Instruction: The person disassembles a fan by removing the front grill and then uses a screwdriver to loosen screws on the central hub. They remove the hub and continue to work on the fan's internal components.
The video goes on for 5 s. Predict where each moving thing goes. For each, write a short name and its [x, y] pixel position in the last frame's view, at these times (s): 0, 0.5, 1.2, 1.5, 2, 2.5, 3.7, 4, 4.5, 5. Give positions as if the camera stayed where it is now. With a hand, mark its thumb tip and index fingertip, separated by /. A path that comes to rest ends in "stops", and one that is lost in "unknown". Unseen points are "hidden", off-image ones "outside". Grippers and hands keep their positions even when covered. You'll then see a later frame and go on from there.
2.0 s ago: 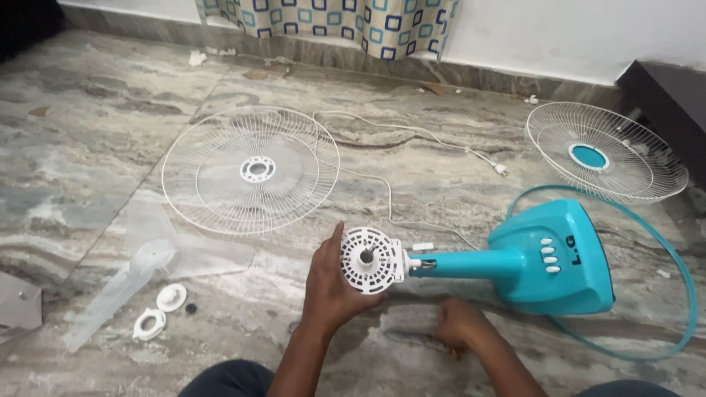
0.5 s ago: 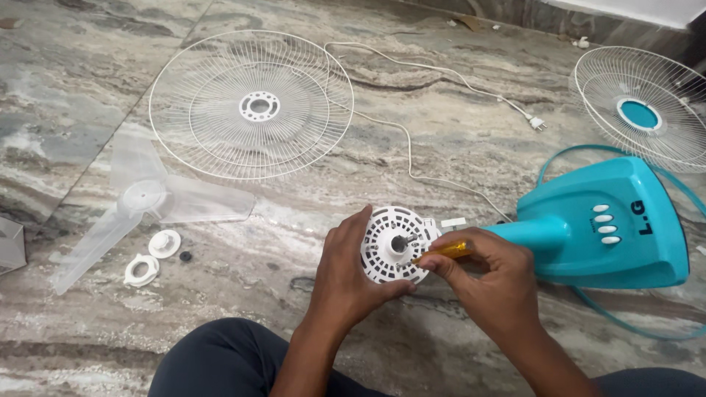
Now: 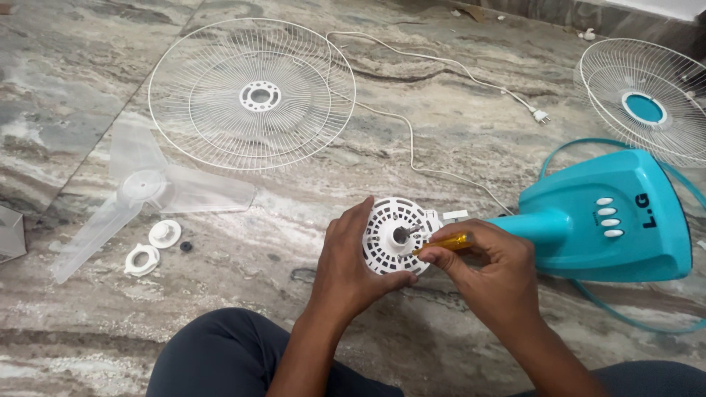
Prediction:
yellow-handled screwdriver: [446, 244] [438, 250] [436, 251] [434, 251] [428, 251] [426, 249] [424, 248] [427, 242] stops
right hand: [425, 250]/[433, 238] [416, 258]/[428, 244] [414, 261]/[422, 249] [417, 263]/[417, 241] [420, 260]/[426, 220] [425, 256]/[436, 234] [427, 257]/[437, 230] [433, 244]/[438, 219] [428, 251]/[438, 226] [438, 240]/[435, 220]

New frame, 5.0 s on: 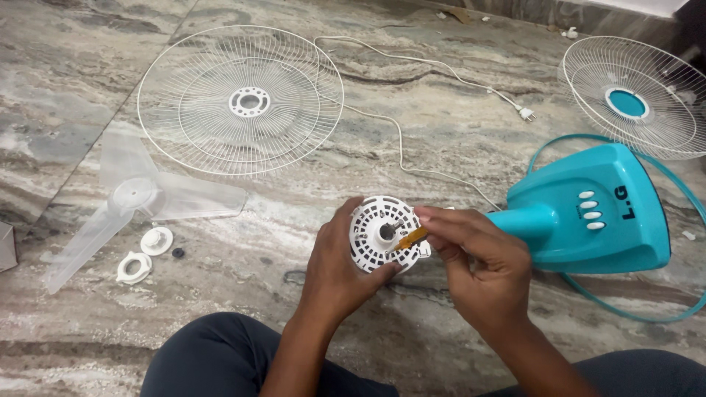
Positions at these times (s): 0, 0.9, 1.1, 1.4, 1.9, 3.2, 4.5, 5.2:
left hand: [398, 271]/[354, 197] [399, 269]/[358, 216] [400, 269]/[360, 216] [400, 270]/[359, 212] [398, 270]/[380, 248] stops
right hand: [426, 236]/[422, 217] [417, 251]/[421, 226] [418, 248]/[427, 225] [430, 236]/[431, 214] stops

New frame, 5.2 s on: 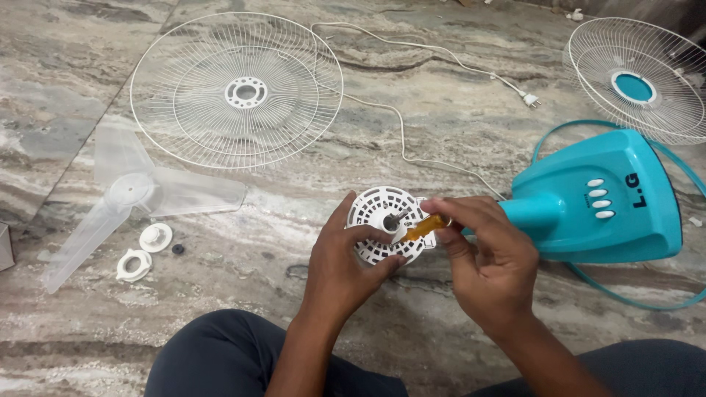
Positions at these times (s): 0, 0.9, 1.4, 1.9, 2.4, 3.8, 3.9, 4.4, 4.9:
left hand: [402, 264]/[387, 241] [401, 263]/[387, 240] [392, 255]/[388, 240] [392, 256]/[387, 241] [393, 256]/[387, 240] [396, 244]/[389, 232] [394, 242]/[390, 228] [381, 239]/[385, 226] [395, 238]/[388, 236]
right hand: [435, 229]/[434, 204] [418, 245]/[428, 214] [414, 248]/[427, 203] [416, 251]/[417, 218] [432, 230]/[425, 202] [440, 231]/[441, 204] [440, 233]/[438, 206] [426, 239]/[432, 212] [428, 237]/[433, 212]

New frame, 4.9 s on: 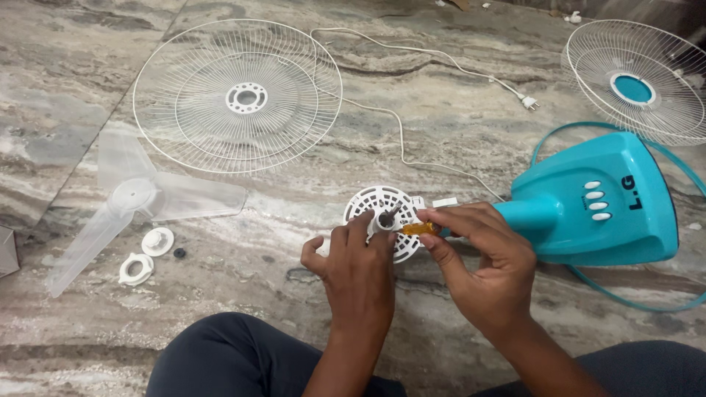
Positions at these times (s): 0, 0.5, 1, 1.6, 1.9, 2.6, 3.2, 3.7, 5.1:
yellow-handled screwdriver: [417, 229] [417, 232] [435, 239] [419, 239] [418, 240] [415, 242] [414, 245] [412, 242] [466, 222]
left hand: [392, 240]/[385, 238] [370, 234]/[375, 225] [318, 210]/[325, 203] [193, 244]/[183, 234] [197, 244]/[187, 235] [218, 232]/[216, 225] [256, 233]/[257, 227] [279, 230]/[277, 231] [301, 209]/[308, 197]
right hand: [423, 238]/[427, 213] [423, 239]/[426, 215] [429, 237]/[426, 219] [411, 241]/[411, 224] [410, 243]/[409, 224] [408, 246]/[408, 229] [407, 248]/[404, 232] [406, 247]/[404, 230] [457, 211]/[472, 176]

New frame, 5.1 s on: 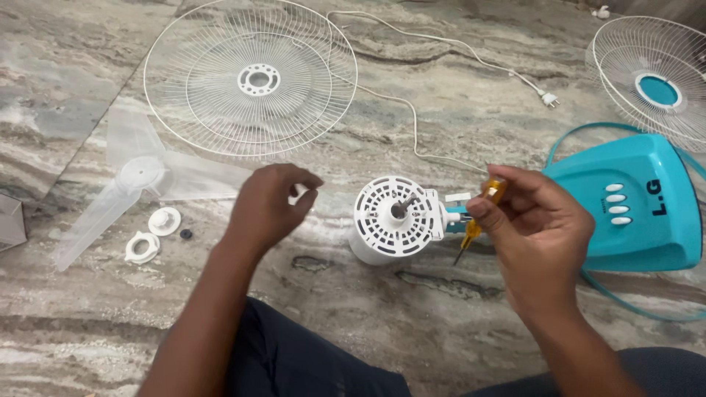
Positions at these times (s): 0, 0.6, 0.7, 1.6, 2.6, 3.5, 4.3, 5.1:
yellow-handled screwdriver: [480, 215] [488, 210] [490, 209] [422, 225] [423, 229] [429, 233] [417, 238] [422, 240]
left hand: [311, 195]/[319, 183] [399, 267]/[370, 178] [401, 267]/[374, 181] [402, 262]/[387, 194] [388, 241]/[376, 205] [405, 269]/[371, 211] [403, 260]/[394, 237] [400, 251]/[395, 238]
right hand: [472, 203]/[489, 168] [490, 198]/[512, 176] [494, 196]/[517, 181] [424, 231]/[438, 204] [416, 240]/[425, 196] [424, 239]/[434, 204] [400, 253]/[415, 219] [408, 247]/[420, 220]

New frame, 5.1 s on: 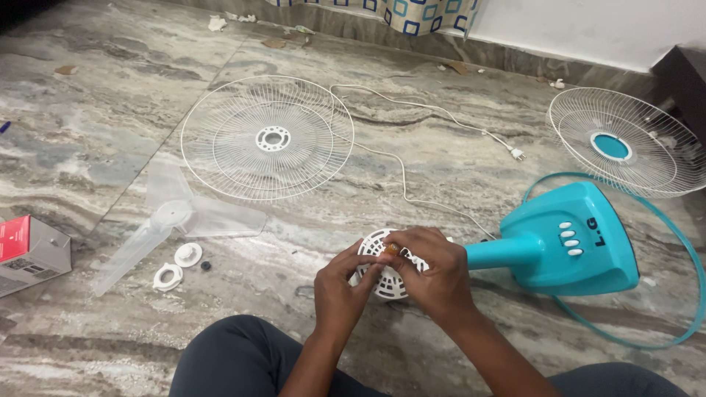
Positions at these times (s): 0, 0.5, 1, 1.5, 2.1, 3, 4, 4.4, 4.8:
yellow-handled screwdriver: [390, 251] [388, 248] [394, 246] [384, 248] [386, 247] [373, 369] [387, 327] [393, 309] [414, 222]
right hand: [381, 258]/[389, 237] [391, 249]/[386, 232] [386, 254]/[391, 223] [391, 251]/[384, 226] [399, 245]/[390, 227] [401, 311]/[392, 308] [374, 334]/[371, 333] [394, 294]/[383, 280] [416, 223]/[418, 206]

